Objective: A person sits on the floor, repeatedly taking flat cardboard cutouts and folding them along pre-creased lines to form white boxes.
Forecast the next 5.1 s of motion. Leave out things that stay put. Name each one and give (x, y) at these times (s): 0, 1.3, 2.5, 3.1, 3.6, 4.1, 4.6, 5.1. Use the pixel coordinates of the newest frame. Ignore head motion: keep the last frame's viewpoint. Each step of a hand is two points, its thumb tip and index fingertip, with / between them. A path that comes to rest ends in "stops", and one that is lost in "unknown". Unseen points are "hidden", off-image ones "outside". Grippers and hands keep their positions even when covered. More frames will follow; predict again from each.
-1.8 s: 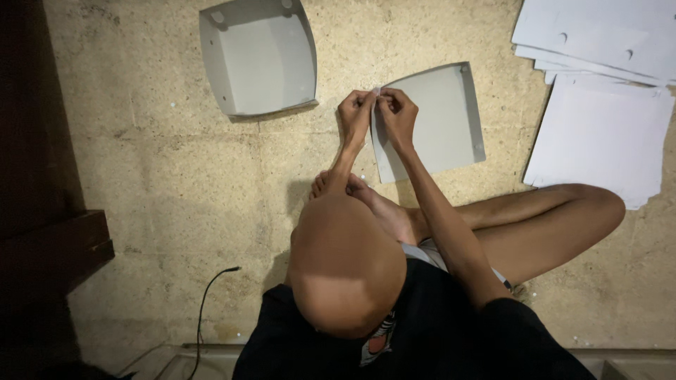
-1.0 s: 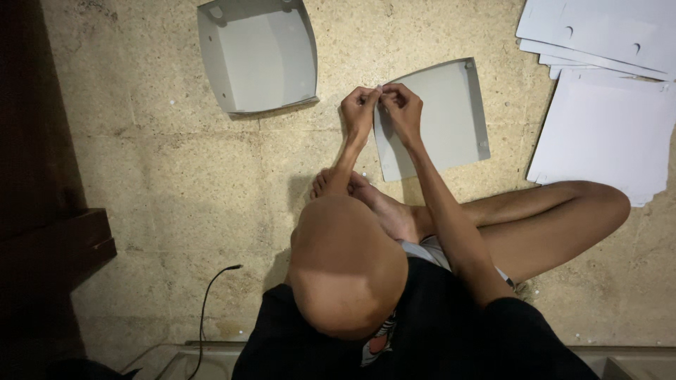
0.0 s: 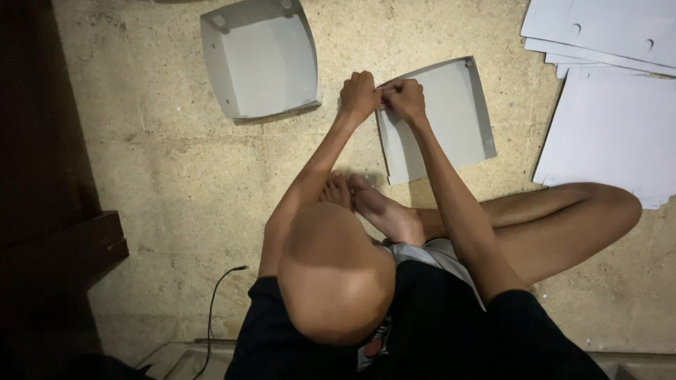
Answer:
shallow white cardboard box lid: (439, 119) (436, 124) (449, 116) (447, 118) (448, 124) (452, 125) (444, 125) (446, 101)
left hand: (378, 93)/(372, 93) (382, 162)/(381, 148) (388, 148)/(373, 141) (392, 151)/(379, 139) (392, 155)/(382, 146) (395, 156)/(387, 149) (390, 153)/(382, 145) (387, 122)/(379, 111)
right hand: (385, 91)/(382, 92) (389, 165)/(392, 161) (397, 154)/(398, 149) (398, 155)/(401, 150) (398, 157)/(400, 151) (399, 156)/(400, 150) (393, 154)/(396, 147) (392, 133)/(399, 119)

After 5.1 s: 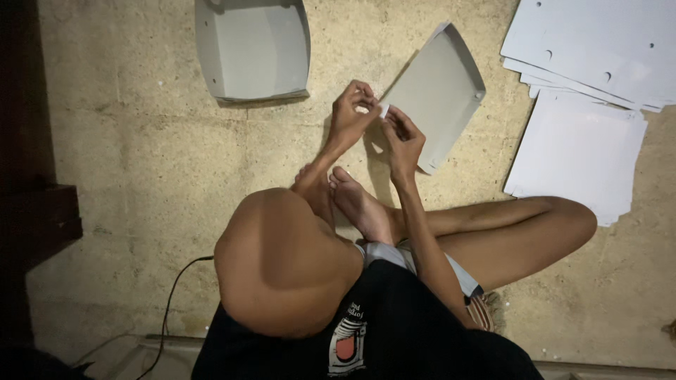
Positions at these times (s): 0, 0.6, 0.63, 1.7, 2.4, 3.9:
shallow white cardboard box lid: (435, 95) (432, 83) (432, 83) (431, 92) (417, 111) (404, 108)
left hand: (378, 111)/(371, 98) (381, 104)/(370, 94) (381, 104)/(370, 95) (378, 118)/(378, 111) (365, 139)/(363, 131) (429, 179)/(435, 152)
right hand: (381, 122)/(389, 109) (381, 115)/(391, 100) (381, 115)/(391, 100) (378, 129)/(386, 113) (365, 142)/(362, 135) (438, 160)/(435, 156)

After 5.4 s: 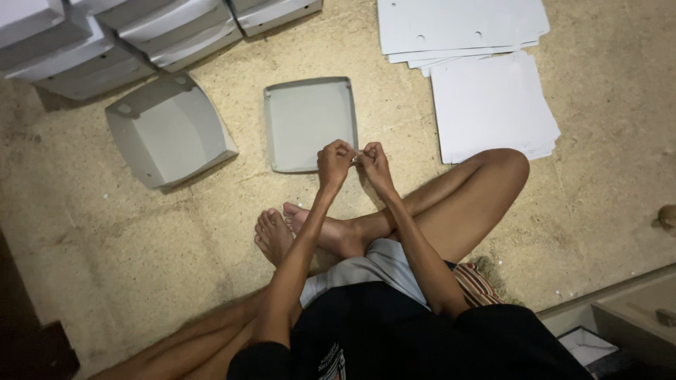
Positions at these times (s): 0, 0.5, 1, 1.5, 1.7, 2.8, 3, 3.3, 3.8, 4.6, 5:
shallow white cardboard box lid: (311, 123) (307, 119) (306, 121) (308, 126) (310, 129) (314, 134) (315, 136) (333, 126) (321, 94) (331, 129) (326, 137)
deep cardboard box base with grey interior: (170, 131) (170, 131) (170, 131) (170, 131) (170, 131) (170, 131) (167, 132) (213, 128) (309, 146) (307, 167) (306, 162)
left hand: (354, 154)/(355, 152) (348, 147)/(352, 140) (349, 150)/(355, 144) (348, 154)/(351, 153) (354, 160)/(352, 154) (160, 182)/(131, 170) (173, 177)/(130, 170) (210, 172)/(165, 159) (273, 154)/(248, 137) (299, 155)/(280, 132) (288, 170)/(273, 154)
right hand: (360, 154)/(365, 149) (353, 152)/(357, 143) (354, 151)/(355, 145) (354, 160)/(355, 151) (357, 159)/(357, 154) (360, 161)/(361, 156) (358, 162)/(361, 156) (377, 142)/(381, 139) (317, 131)/(313, 108) (365, 148)/(383, 139) (361, 161)/(378, 155)

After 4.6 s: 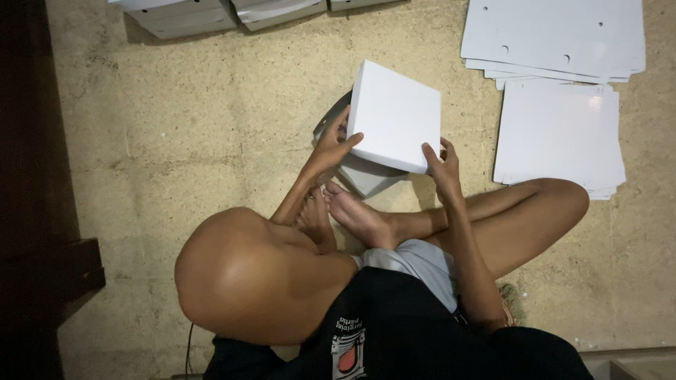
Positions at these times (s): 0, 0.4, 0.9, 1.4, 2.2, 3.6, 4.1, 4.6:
shallow white cardboard box lid: (396, 116) (386, 124) (387, 108) (394, 110) (374, 118) (372, 113) (406, 76) (370, 87)
deep cardboard box base with grey interior: (364, 148) (362, 144) (371, 132) (380, 127) (371, 130) (367, 128) (368, 122) (363, 128)
left hand: (361, 135)/(346, 108) (343, 148)/(331, 129) (335, 126)/(325, 109) (342, 113)/(337, 101) (328, 139)/(320, 125) (338, 162)/(318, 117) (355, 105)/(342, 89) (325, 101)/(319, 86)
right hand: (425, 143)/(442, 139) (414, 156)/(431, 154) (414, 146)/(427, 143) (414, 158)/(427, 155) (408, 156)/(419, 148) (403, 148)/(424, 135) (367, 128)/(380, 118) (416, 129)/(408, 124)

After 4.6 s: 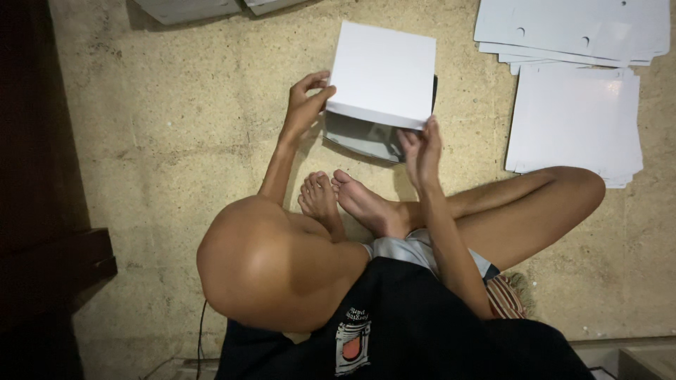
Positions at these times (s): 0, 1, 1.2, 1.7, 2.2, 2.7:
shallow white cardboard box lid: (382, 73) (388, 102) (386, 106) (383, 104) (387, 100) (383, 97)
deep cardboard box base with grey interior: (375, 116) (382, 118) (382, 117) (382, 113) (385, 110) (382, 104)
left hand: (336, 88)/(329, 72) (334, 134)/(331, 109) (347, 148)/(331, 113) (346, 145)/(329, 116) (349, 153)/(341, 122) (343, 147)/(339, 125)
right hand: (431, 117)/(421, 112) (413, 154)/(424, 147) (412, 154)/(423, 147) (423, 146)/(427, 141) (431, 140)/(433, 133) (434, 136)/(431, 127)

